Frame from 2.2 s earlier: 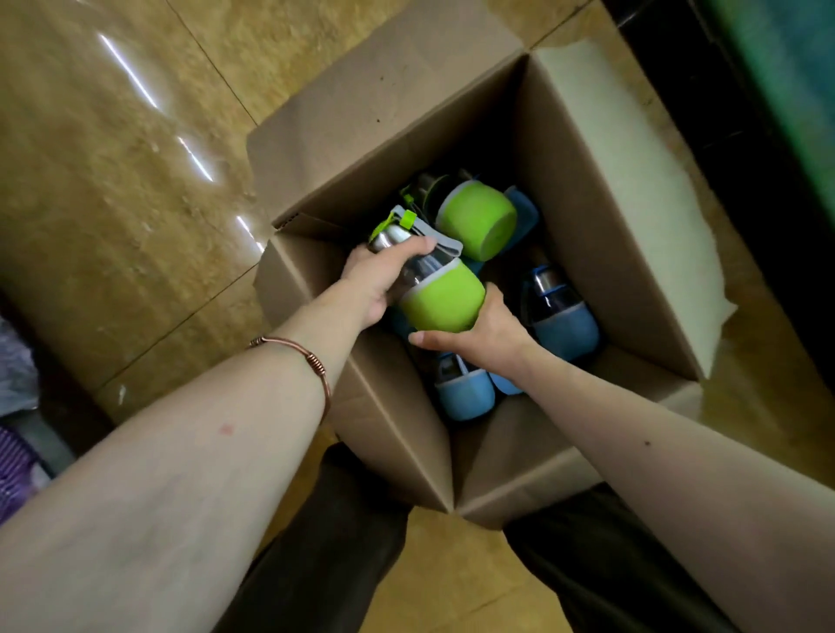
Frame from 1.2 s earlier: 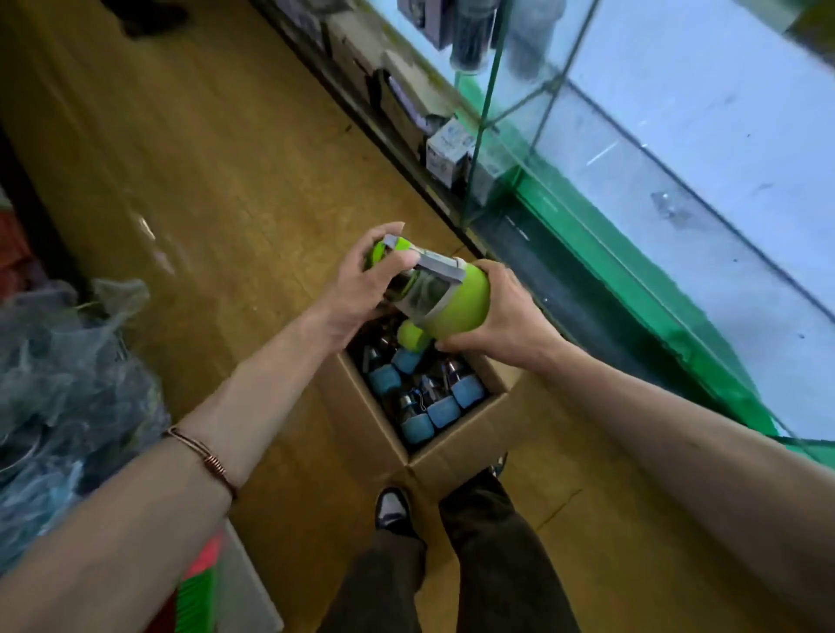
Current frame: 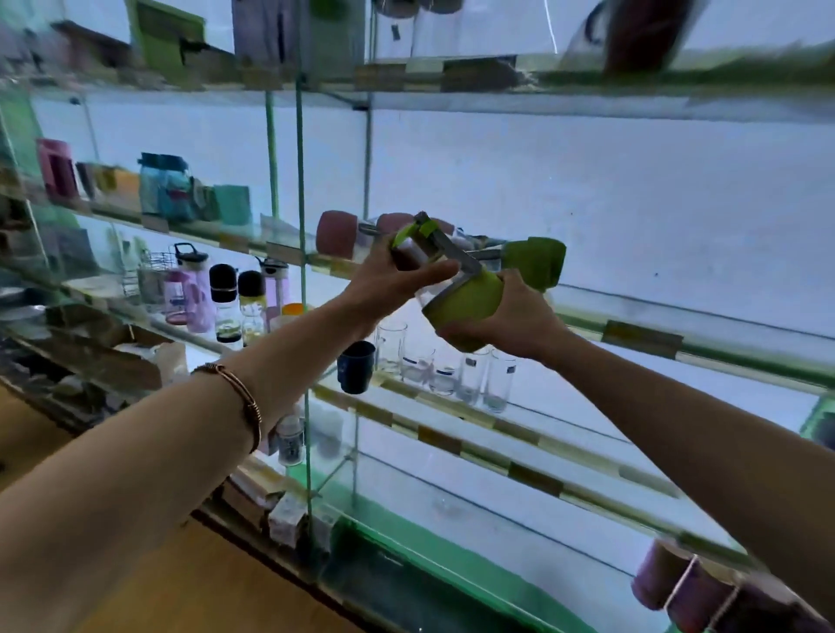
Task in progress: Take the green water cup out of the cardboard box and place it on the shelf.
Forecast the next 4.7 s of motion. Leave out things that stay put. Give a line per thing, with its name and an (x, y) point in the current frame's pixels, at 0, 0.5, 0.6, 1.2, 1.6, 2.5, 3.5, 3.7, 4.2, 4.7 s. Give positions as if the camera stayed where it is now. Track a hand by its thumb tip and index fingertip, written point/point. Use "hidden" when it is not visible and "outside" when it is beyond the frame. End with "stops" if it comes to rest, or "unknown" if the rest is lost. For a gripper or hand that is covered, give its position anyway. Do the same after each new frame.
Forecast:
green-sleeved glass water cup: (446, 277) (570, 235) (584, 241) (582, 256) (596, 257) stops
left hand: (460, 267)/(449, 247) (589, 216)/(559, 186) (606, 222)/(575, 185) (602, 241)/(590, 206) (605, 244)/(585, 214) (498, 341)/(499, 318) outside outside outside outside
right hand: (440, 324)/(486, 279) (568, 266)/(595, 241) (578, 267)/(602, 247) (569, 286)/(592, 267) (605, 287)/(625, 284) (521, 335)/(545, 300) (301, 597)/(297, 556) outside/(283, 606) outside outside

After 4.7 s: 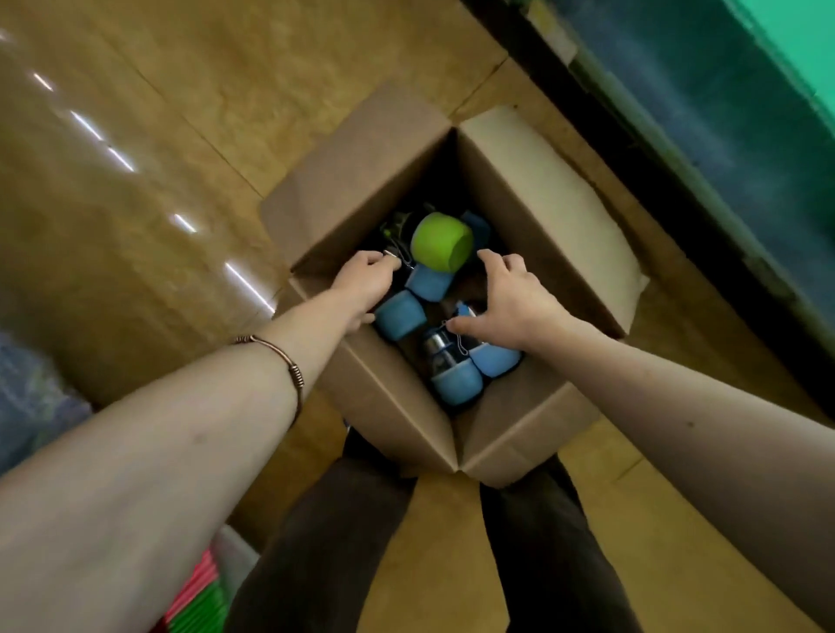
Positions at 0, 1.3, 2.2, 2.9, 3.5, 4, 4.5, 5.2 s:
green-sleeved glass water cup: (428, 239) (494, 287) hidden hidden hidden hidden hidden hidden
left hand: (398, 257)/(393, 257) (484, 236)/(481, 242) unknown
right hand: (446, 324)/(479, 251) (500, 341)/(529, 255) unknown

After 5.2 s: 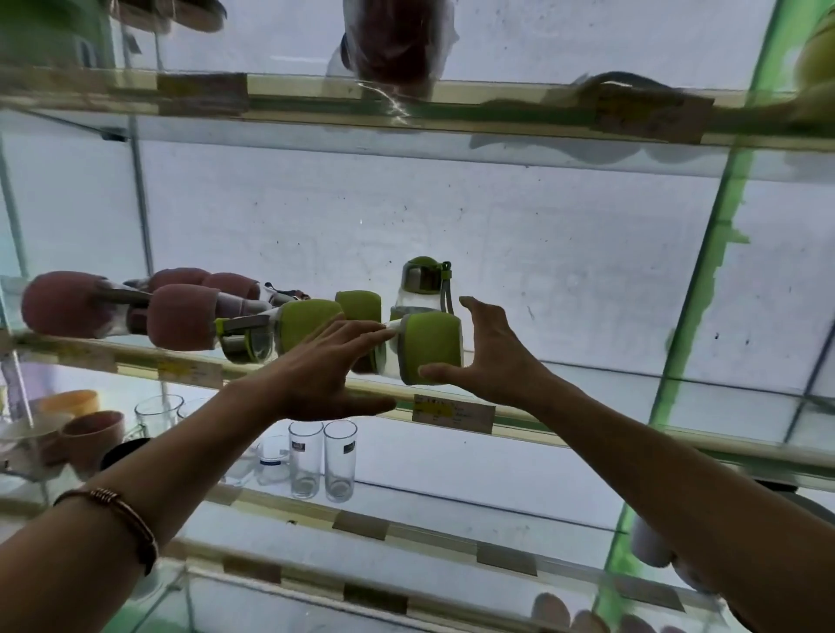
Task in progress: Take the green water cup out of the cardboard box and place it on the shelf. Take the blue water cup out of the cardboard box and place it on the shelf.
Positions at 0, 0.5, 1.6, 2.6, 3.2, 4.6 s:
left hand: (393, 404)/(397, 323) (409, 475)/(400, 432) outside outside outside outside
right hand: (419, 372)/(456, 296) (441, 467)/(454, 378) outside outside outside outside

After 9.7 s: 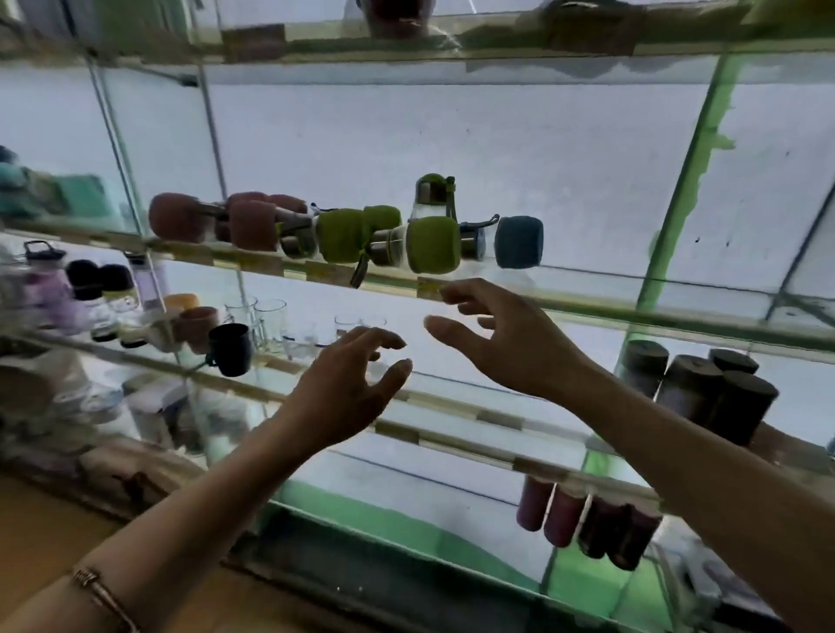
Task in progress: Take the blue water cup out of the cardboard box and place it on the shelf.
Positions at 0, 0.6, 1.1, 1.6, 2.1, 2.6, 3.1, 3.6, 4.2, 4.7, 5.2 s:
blue-sleeved glass water cup: outside outside outside outside outside outside outside outside outside (158, 581) (265, 547)
left hand: (409, 362)/(407, 340) (152, 546)/(162, 521) outside/(50, 628) outside outside outside outside outside (162, 617)/(198, 627) (120, 578)/(165, 524) (243, 555)/(282, 456)
right hand: (427, 316)/(436, 285) (136, 513)/(178, 449) (15, 617)/(73, 566) outside/(162, 609) outside outside outside outside outside outside/(195, 567) (270, 617)/(314, 524)

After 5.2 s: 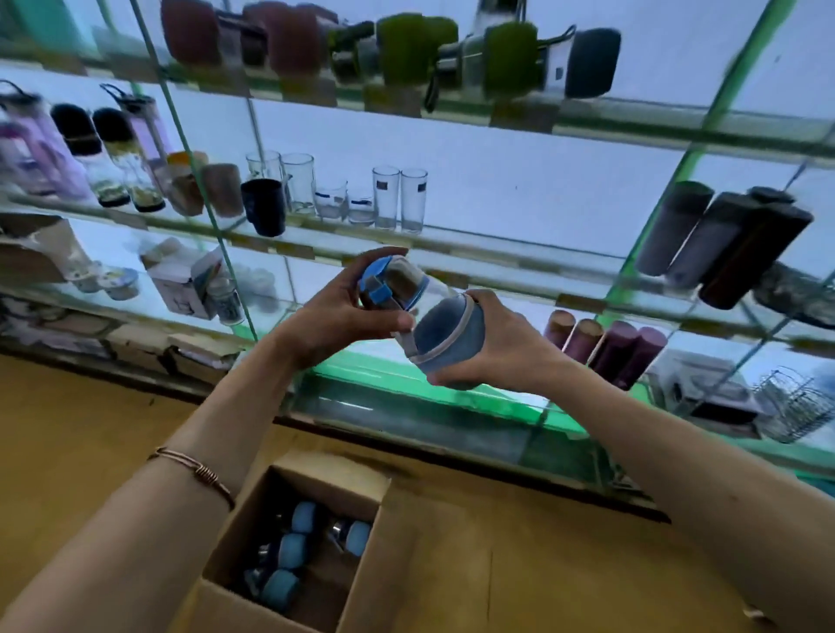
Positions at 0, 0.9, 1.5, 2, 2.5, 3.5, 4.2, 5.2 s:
blue-sleeved glass water cup: (428, 320) (714, 71) (629, 47) (619, 55) (631, 54) (673, 65) hidden hidden
left hand: (408, 329)/(410, 261) (685, 104)/(674, 28) (606, 80)/(602, 20) (597, 87)/(577, 39) (585, 95)/(569, 58) (485, 290)/(473, 271) (244, 424)/(243, 417) (314, 517)/(303, 526)
right hand: (433, 374)/(452, 311) (678, 154)/(700, 62) (619, 108)/(632, 34) (604, 101)/(611, 37) (613, 95)/(647, 26) (523, 244)/(510, 209) (238, 372)/(255, 349) (316, 513)/(330, 490)

